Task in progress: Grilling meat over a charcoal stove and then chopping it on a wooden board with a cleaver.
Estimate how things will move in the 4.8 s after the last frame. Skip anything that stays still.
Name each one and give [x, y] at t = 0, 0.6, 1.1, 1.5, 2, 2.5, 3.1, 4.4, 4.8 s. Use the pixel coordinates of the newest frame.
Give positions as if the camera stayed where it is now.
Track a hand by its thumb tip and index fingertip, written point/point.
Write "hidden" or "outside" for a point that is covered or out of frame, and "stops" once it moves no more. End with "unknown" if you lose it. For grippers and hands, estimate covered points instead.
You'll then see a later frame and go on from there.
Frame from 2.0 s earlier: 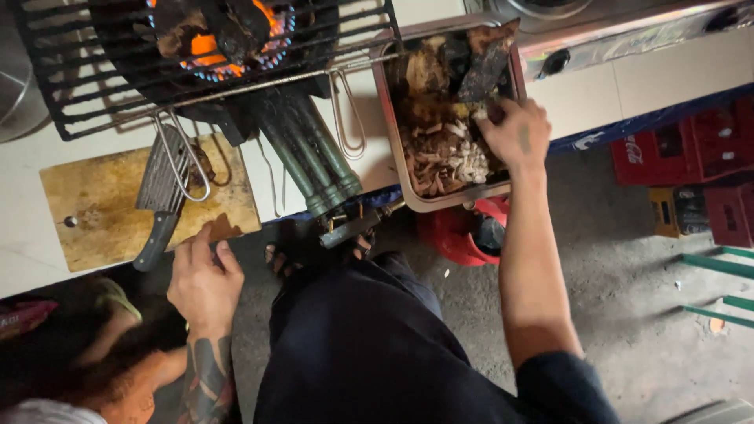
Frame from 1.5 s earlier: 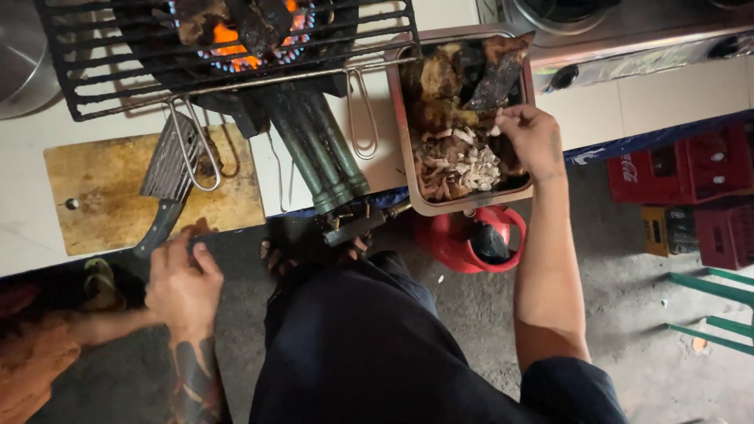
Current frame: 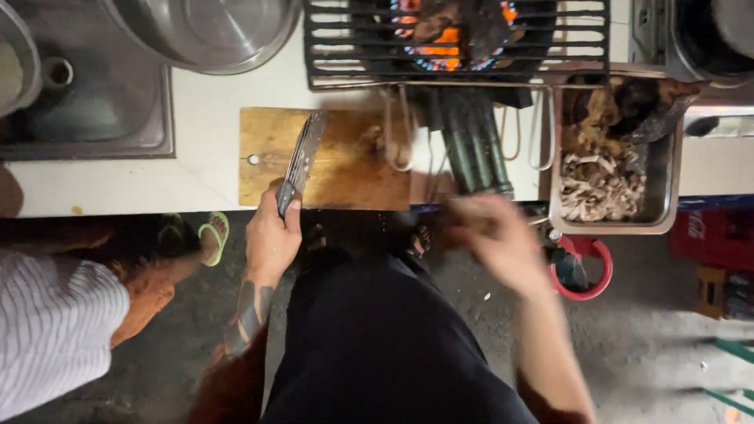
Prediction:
cleaver with black handle: [302, 163] [243, 162] [270, 176] [304, 188] [321, 174] [309, 188] [306, 185] [329, 173] [283, 166]
triangular brown piece of grilled meat: [462, 216] [280, 139] stops
small pale portion of grilled meat: hidden hidden [327, 164] [340, 172] [341, 173] [334, 171] [328, 171] [327, 171] [320, 172]
left hand: [295, 198]/[282, 188] [239, 210]/[225, 196] [267, 225]/[252, 207] [293, 235]/[282, 212] [314, 216]/[304, 203] [297, 238]/[288, 218] [293, 234]/[284, 219] [318, 219]/[310, 210] [273, 220]/[260, 201]
right hand: [453, 232]/[463, 202] [304, 140]/[318, 132] [329, 179]/[330, 153] [334, 177]/[340, 165] [334, 177]/[339, 164] [334, 178]/[339, 166] [329, 186]/[340, 167] [335, 188]/[341, 179] [344, 187]/[318, 157]

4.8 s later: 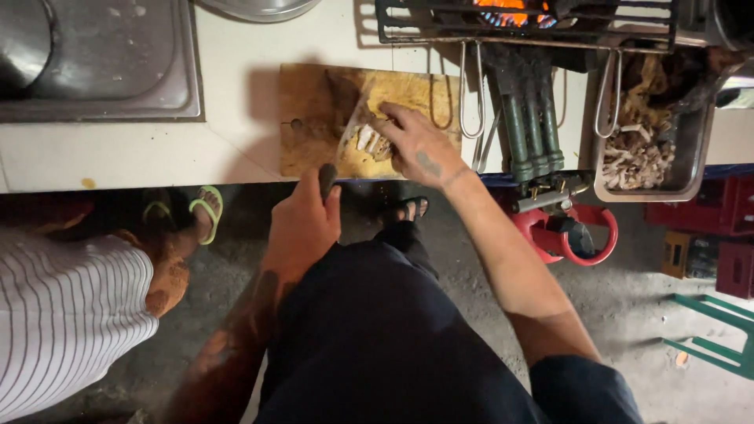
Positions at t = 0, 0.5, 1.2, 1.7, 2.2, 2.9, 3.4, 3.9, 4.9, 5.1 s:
cleaver with black handle: [348, 132] [344, 137] [368, 157] [385, 132] [383, 131] [387, 138] [376, 146] [392, 133] [386, 134] [389, 152]
small pale portion of grilled meat: [373, 139] [373, 138] [389, 144] [384, 126] [385, 129] [380, 131] [387, 130] [383, 123] stops
left hand: [337, 191]/[320, 171] [333, 199]/[317, 177] [351, 214]/[337, 190] [364, 185]/[358, 167] [361, 179]/[356, 162] [370, 188]/[360, 177] [356, 199]/[345, 178] [377, 182]/[367, 169] [374, 182]/[362, 162] [371, 207]/[360, 192]
right hand: [397, 156]/[374, 122] [388, 156]/[370, 125] [379, 158]/[395, 138] [379, 144]/[389, 139] [377, 144]/[387, 138] [379, 146]/[387, 138] [388, 150]/[402, 129] [387, 146]/[391, 138] [396, 150]/[401, 139] [395, 149]/[403, 141]

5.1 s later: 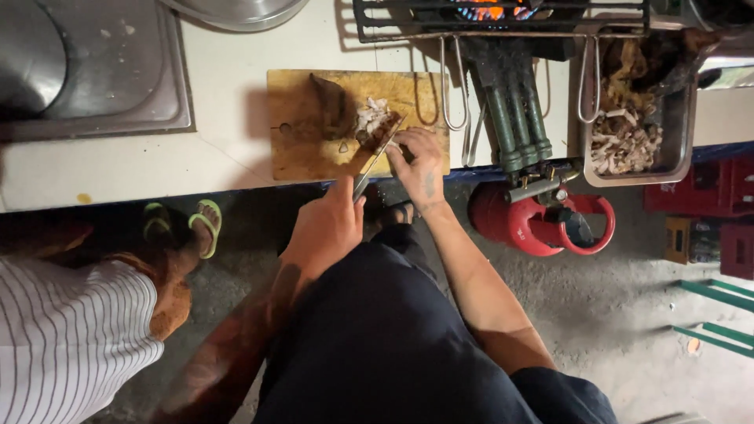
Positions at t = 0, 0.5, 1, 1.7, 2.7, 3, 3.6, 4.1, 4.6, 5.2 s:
cleaver with black handle: [378, 148] [389, 139] [335, 151] [339, 143] [339, 146] [346, 139] [358, 141] [360, 144] [396, 135] [685, 132]
small pale portion of grilled meat: [375, 121] [374, 122] [373, 124] [360, 122] [381, 130] [381, 135] [380, 133] [378, 127] [415, 113] [657, 145]
left hand: [364, 203]/[352, 189] [374, 190]/[364, 176] [319, 205]/[307, 191] [331, 200]/[316, 188] [327, 195]/[312, 175] [338, 196]/[324, 187] [343, 187]/[328, 173] [351, 184]/[350, 189] [380, 190]/[376, 201] [650, 153]/[641, 139]
right hand: [385, 146]/[392, 137] [391, 143]/[397, 141] [373, 128]/[392, 98] [351, 139]/[352, 90] [367, 151]/[387, 107] [384, 170]/[397, 112] [379, 173]/[397, 116] [374, 153]/[392, 106] [413, 140]/[438, 79] [660, 161]/[674, 130]

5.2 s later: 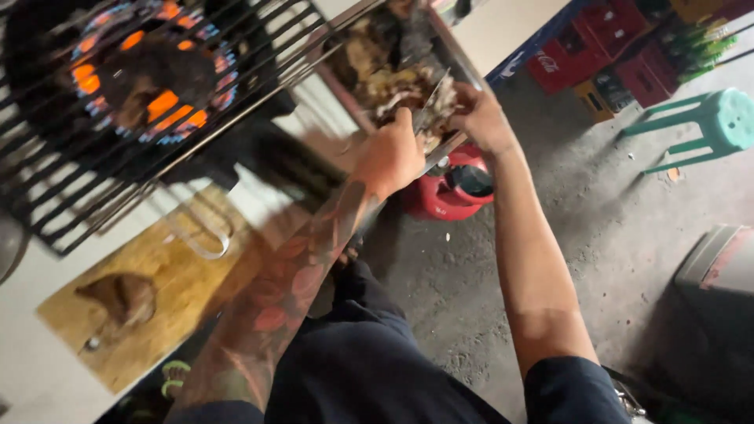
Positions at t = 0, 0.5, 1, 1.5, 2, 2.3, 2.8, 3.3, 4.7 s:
cleaver with black handle: [431, 104] [439, 103] [371, 95] [100, 364] [94, 372] [104, 349] [97, 352] [166, 297] [185, 252]
left hand: [419, 138]/[405, 130] [420, 135]/[410, 126] [346, 166]/[330, 151] [135, 420]/[120, 414] outside [130, 409]/[123, 409] [130, 410]/[124, 406] [203, 348]/[171, 334] [307, 227]/[284, 208]
right hand: [448, 124]/[442, 89] [454, 124]/[454, 112] [469, 129]/[469, 109] [179, 292]/[157, 273] [189, 268]/[169, 259] [182, 272]/[176, 265] [200, 322]/[195, 319] [433, 137]/[428, 130] [353, 168]/[355, 156]

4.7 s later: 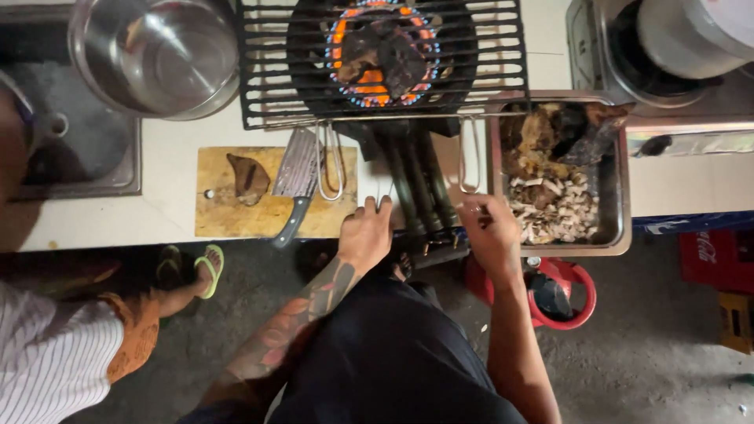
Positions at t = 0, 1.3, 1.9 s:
metal tongs: [384, 192] [329, 102] [313, 59]
left hand: [388, 225]/[384, 199] [310, 128]/[308, 105] [275, 87]/[287, 76]
right hand: [460, 208]/[468, 200] [456, 248]/[462, 239] [465, 259]/[467, 250]

